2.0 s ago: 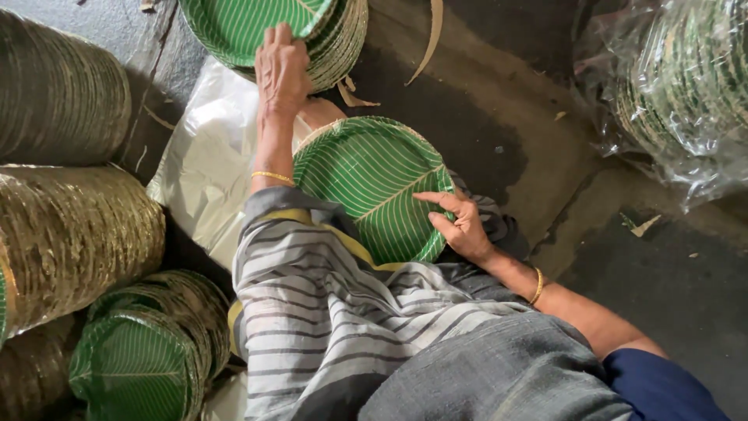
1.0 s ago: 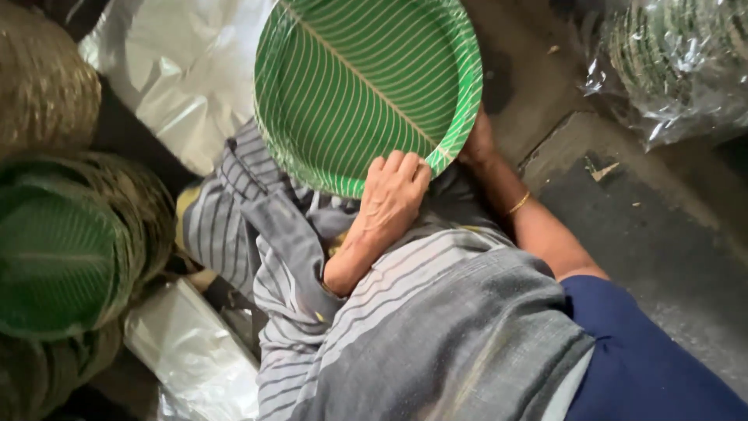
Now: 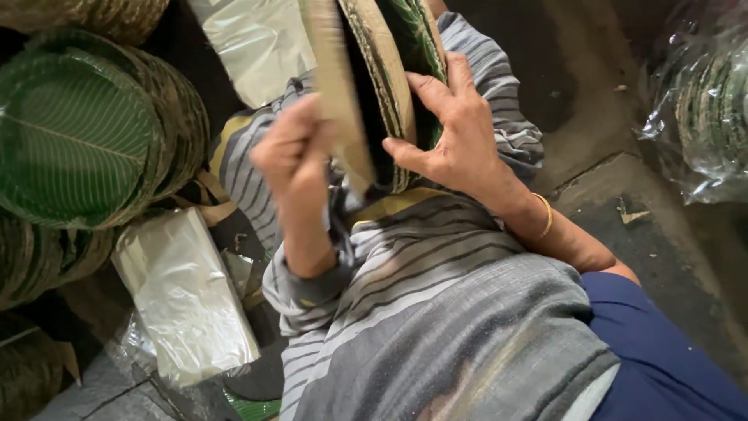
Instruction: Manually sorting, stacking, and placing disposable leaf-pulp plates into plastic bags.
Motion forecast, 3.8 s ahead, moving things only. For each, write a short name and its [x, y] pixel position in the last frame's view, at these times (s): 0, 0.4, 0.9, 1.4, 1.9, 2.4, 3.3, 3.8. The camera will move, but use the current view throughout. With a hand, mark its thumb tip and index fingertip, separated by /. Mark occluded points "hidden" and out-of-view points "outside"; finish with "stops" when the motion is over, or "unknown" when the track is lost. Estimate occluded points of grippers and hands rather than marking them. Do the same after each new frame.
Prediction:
small bunch of green leaf-pattern plates: [360, 88] [347, 84] [349, 86] [346, 87] [351, 88] [342, 80] [354, 70] [517, 69]
stack of green leaf-pattern plates: [418, 64] [402, 64] [398, 61] [399, 67] [401, 69] [389, 57] [457, 65] hidden
left hand: [329, 123]/[322, 99] [372, 140]/[360, 110] [351, 138]/[353, 120] [372, 143]/[356, 115] [376, 145]/[370, 117] [370, 145]/[362, 109] [364, 146]/[323, 86] [429, 144]/[460, 124]
right hand: [386, 148]/[403, 74] [368, 179]/[388, 85] [370, 172]/[387, 88] [369, 173]/[382, 89] [376, 169]/[390, 93] [382, 153]/[383, 95] [511, 103]/[526, 29] [631, 66]/[588, 58]

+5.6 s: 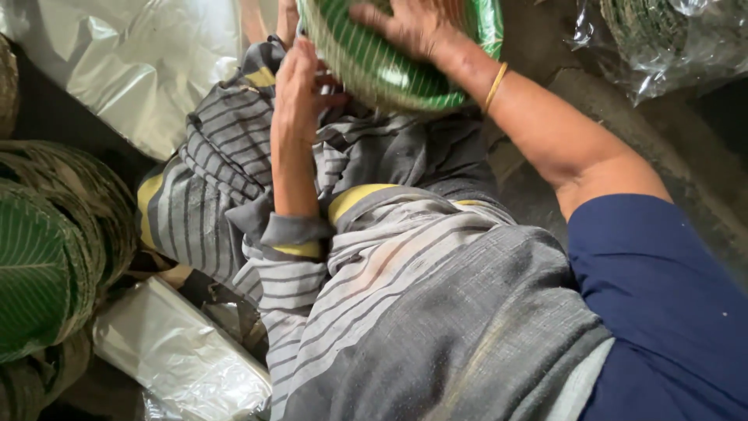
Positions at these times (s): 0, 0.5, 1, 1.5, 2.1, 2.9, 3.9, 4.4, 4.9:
stack of green leaf-pattern plates: [403, 35] [394, 50] [411, 28] [425, 24] [409, 20] [398, 43] [399, 43] [394, 47] [403, 42]
clear plastic bag: [140, 64] [140, 64] [140, 64] [140, 64] [140, 64] [137, 74] [148, 10] [124, 13] [236, 97]
left hand: [302, 39]/[322, 46] [313, 47]/[300, 49] [329, 9]/[321, 4] [379, 99]/[367, 83] [328, 2]/outside [195, 49]/[191, 52] [221, 52]/[218, 47] [43, 7]/[69, 25] [362, 79]/[356, 83]

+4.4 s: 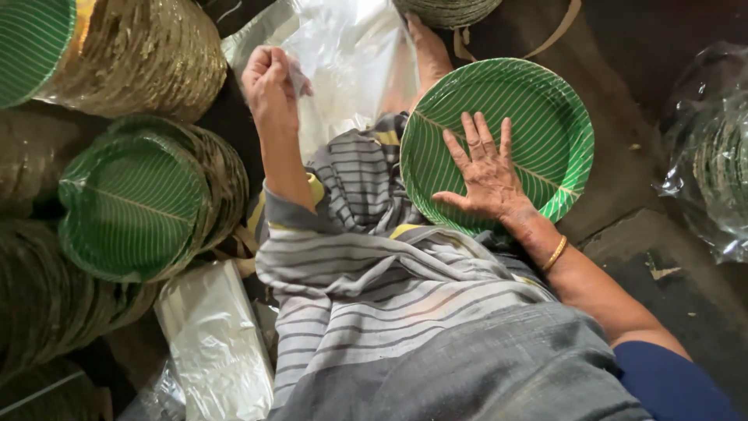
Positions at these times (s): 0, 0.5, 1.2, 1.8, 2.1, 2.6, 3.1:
clear plastic bag: [339, 70] [438, 152] [512, 155] [516, 157] [521, 158] [518, 158] [516, 148]
left hand: [276, 47]/[284, 62] [472, 164]/[466, 165] [497, 187]/[488, 182] [497, 198]/[488, 189] [497, 198]/[488, 189] [498, 199]/[488, 191] [504, 201]/[494, 189]
right hand: [435, 198]/[448, 130] [491, 162]/[483, 156] [512, 164]/[512, 169] [520, 162]/[521, 166] [522, 162]/[521, 164] [524, 172]/[527, 173] [494, 185]/[498, 191]

